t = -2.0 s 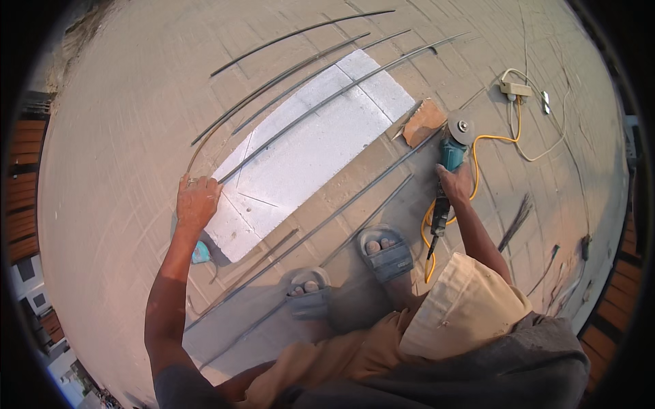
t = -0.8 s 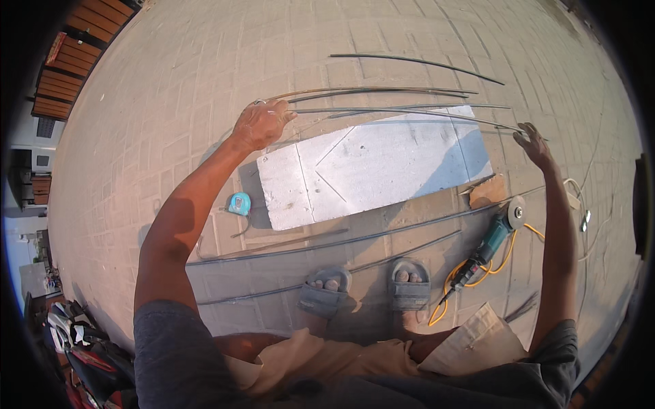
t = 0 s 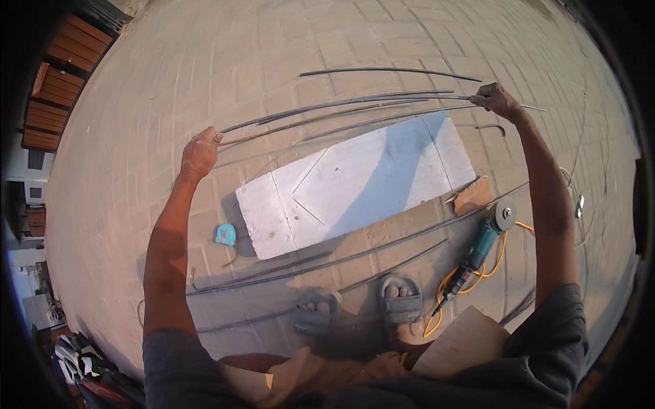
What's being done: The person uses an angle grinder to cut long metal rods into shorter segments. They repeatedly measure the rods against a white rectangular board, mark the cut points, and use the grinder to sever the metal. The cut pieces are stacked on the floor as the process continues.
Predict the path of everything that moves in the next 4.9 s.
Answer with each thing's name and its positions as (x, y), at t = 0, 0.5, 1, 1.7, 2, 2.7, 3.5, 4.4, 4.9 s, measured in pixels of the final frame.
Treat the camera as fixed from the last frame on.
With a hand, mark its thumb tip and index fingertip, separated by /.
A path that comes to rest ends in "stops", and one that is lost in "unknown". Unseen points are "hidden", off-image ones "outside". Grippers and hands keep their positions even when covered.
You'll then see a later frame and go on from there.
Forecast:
U-shaped metal rod: (202, 143) (203, 196) (157, 203) (180, 283) (180, 292) (210, 292) (194, 326) (196, 324) (113, 270)
short straight metal rod: hidden hidden hidden hidden hidden hidden hidden (258, 172) (206, 183)
left hand: (220, 132)/(212, 136) (229, 193)/(222, 191) (172, 167)/(168, 171) (190, 248)/(189, 243) (190, 264)/(192, 255) (216, 258)/(213, 250) (211, 276)/(208, 273) (215, 255)/(214, 268) (121, 190)/(120, 194)
right hand: (470, 99)/(484, 107) (476, 138)/(483, 132) (465, 67)/(474, 66) (457, 114)/(462, 104) (470, 121)/(480, 117) (432, 145)/(449, 138) (445, 224)/(471, 224) (254, 122)/(264, 117) (223, 171)/(229, 166)

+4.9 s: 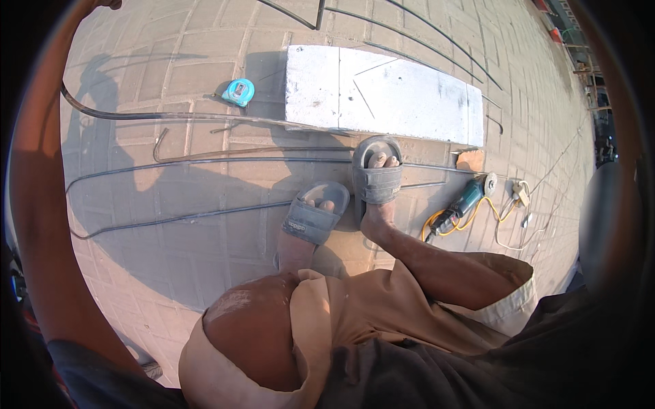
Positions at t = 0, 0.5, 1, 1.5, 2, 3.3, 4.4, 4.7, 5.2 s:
U-shaped metal rod: (70, 99) hidden (123, 23) (197, 25) (168, 42) hidden (202, 37) stops
long U-shaped metal rod: (276, 160) (276, 160) (276, 160) (276, 160) (276, 160) (285, 139) (274, 95) (313, 97) (286, 97)
short straight metal rod: (321, 8) (427, 26) (479, 47) (429, 66) (437, 50) stops
right hand: (350, 10)/(356, 11) outside (485, 59)/(480, 53) (436, 67)/(434, 67) (470, 92)/(468, 92) (460, 137)/(455, 130) (416, 101)/(413, 95) (419, 104)/(411, 100) (425, 107)/(422, 101)

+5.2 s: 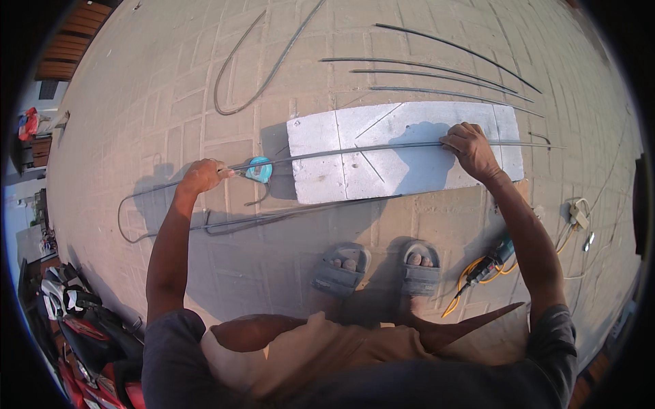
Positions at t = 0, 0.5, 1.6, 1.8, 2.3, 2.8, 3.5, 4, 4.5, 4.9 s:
long U-shaped metal rod: (317, 154) (333, 151) stops
short straight metal rod: (461, 94) (463, 94) (473, 96) (485, 130) (477, 135) (474, 141) (465, 140) stops
left hand: (234, 171)/(223, 172) (299, 84)/(296, 78) (354, 91)/(354, 86) (378, 127)/(376, 122) (377, 138)/(375, 132) (385, 146)/(381, 140) (354, 154)/(350, 151) (355, 163)/(354, 158) (354, 165)/(353, 163) (358, 154)/(358, 154)
right hand: (447, 147)/(444, 142) (465, 99)/(461, 92) (496, 102)/(496, 103) (510, 136)/(509, 136) (507, 139)/(505, 140) (510, 138)/(506, 138) stops

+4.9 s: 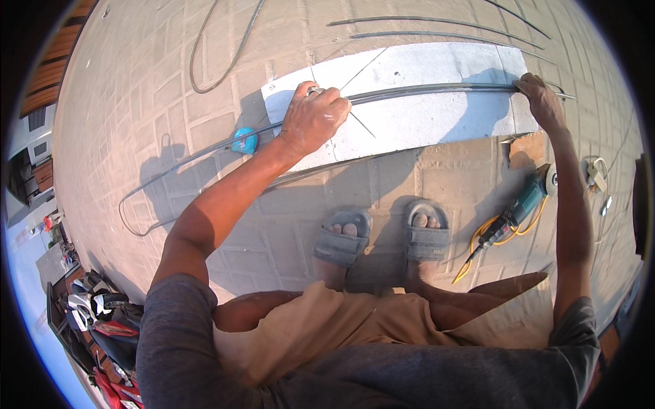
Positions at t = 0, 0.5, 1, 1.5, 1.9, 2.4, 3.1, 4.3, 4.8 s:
long U-shaped metal rod: (330, 107) (330, 107) (330, 107) (332, 105) (324, 111) (325, 103) (324, 102) (374, 112) (374, 112)
short straight metal rod: (466, 85) (466, 85) (468, 84) (492, 56) (488, 59) (488, 59) (488, 59) (488, 56) (494, 46)
small thin marker: (508, 140) (508, 140) (508, 140) (508, 140) (508, 140) (478, 177) (367, 150) (503, 140) (503, 140)
left hand: (343, 110)/(343, 110) (341, 116)/(340, 117) (326, 95)/(317, 87) (344, 112)/(340, 104) (289, 125)/(284, 109) (288, 122)/(285, 116) (285, 118)/(283, 115) (403, 78)/(388, 56) (390, 36)/(384, 23)
right hand: (524, 89)/(518, 82) (524, 88)/(518, 81) (523, 88)/(518, 82) (538, 54)/(535, 41) (533, 172)/(540, 187) (471, 177)/(474, 170) (365, 174)/(370, 168) (499, 162)/(507, 170) (506, 189)/(524, 200)

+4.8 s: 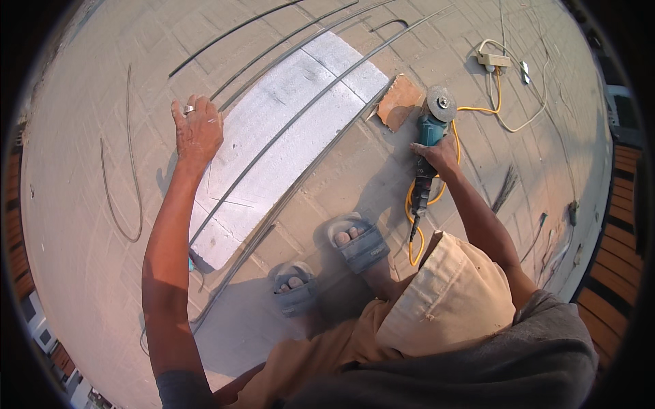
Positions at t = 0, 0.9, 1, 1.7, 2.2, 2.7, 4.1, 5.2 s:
teal angle grinder: (431, 138) (447, 122) (454, 115) (433, 105) (453, 135) (443, 130) (400, 114) (310, 150)
short straight metal rod: (299, 47) (297, 42) (273, 67) stops
left hand: (218, 114)/(209, 106) (233, 96)/(223, 87) (292, 103)/(285, 85) (412, 172)/(389, 138) (431, 187)/(410, 164) (425, 186)/(404, 167) (323, 154)/(302, 154) (233, 184)/(186, 176)
right hand: (412, 148)/(439, 141) (440, 135)/(436, 131) (451, 127)/(438, 124) (418, 110)/(413, 110) (443, 140)/(440, 140) (431, 138)/(431, 134) (401, 132)/(389, 124) (308, 172)/(310, 164)

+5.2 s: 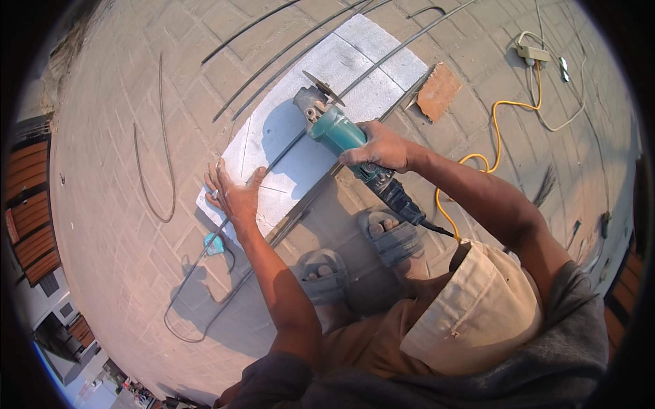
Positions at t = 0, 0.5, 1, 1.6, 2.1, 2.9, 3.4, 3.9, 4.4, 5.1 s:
teal angle grinder: (345, 138) (346, 137) (345, 137) (348, 139) (351, 141) (347, 138) (349, 140) (351, 140) (347, 137) (335, 123)
right hand: (343, 160)/(346, 152) (343, 159)/(345, 151) (343, 158)/(346, 151) (346, 160)/(347, 153) (348, 161)/(349, 154) (345, 157)/(347, 152) (348, 161)/(349, 151) (349, 162)/(351, 155) (345, 158)/(347, 152) (328, 143)/(330, 128)

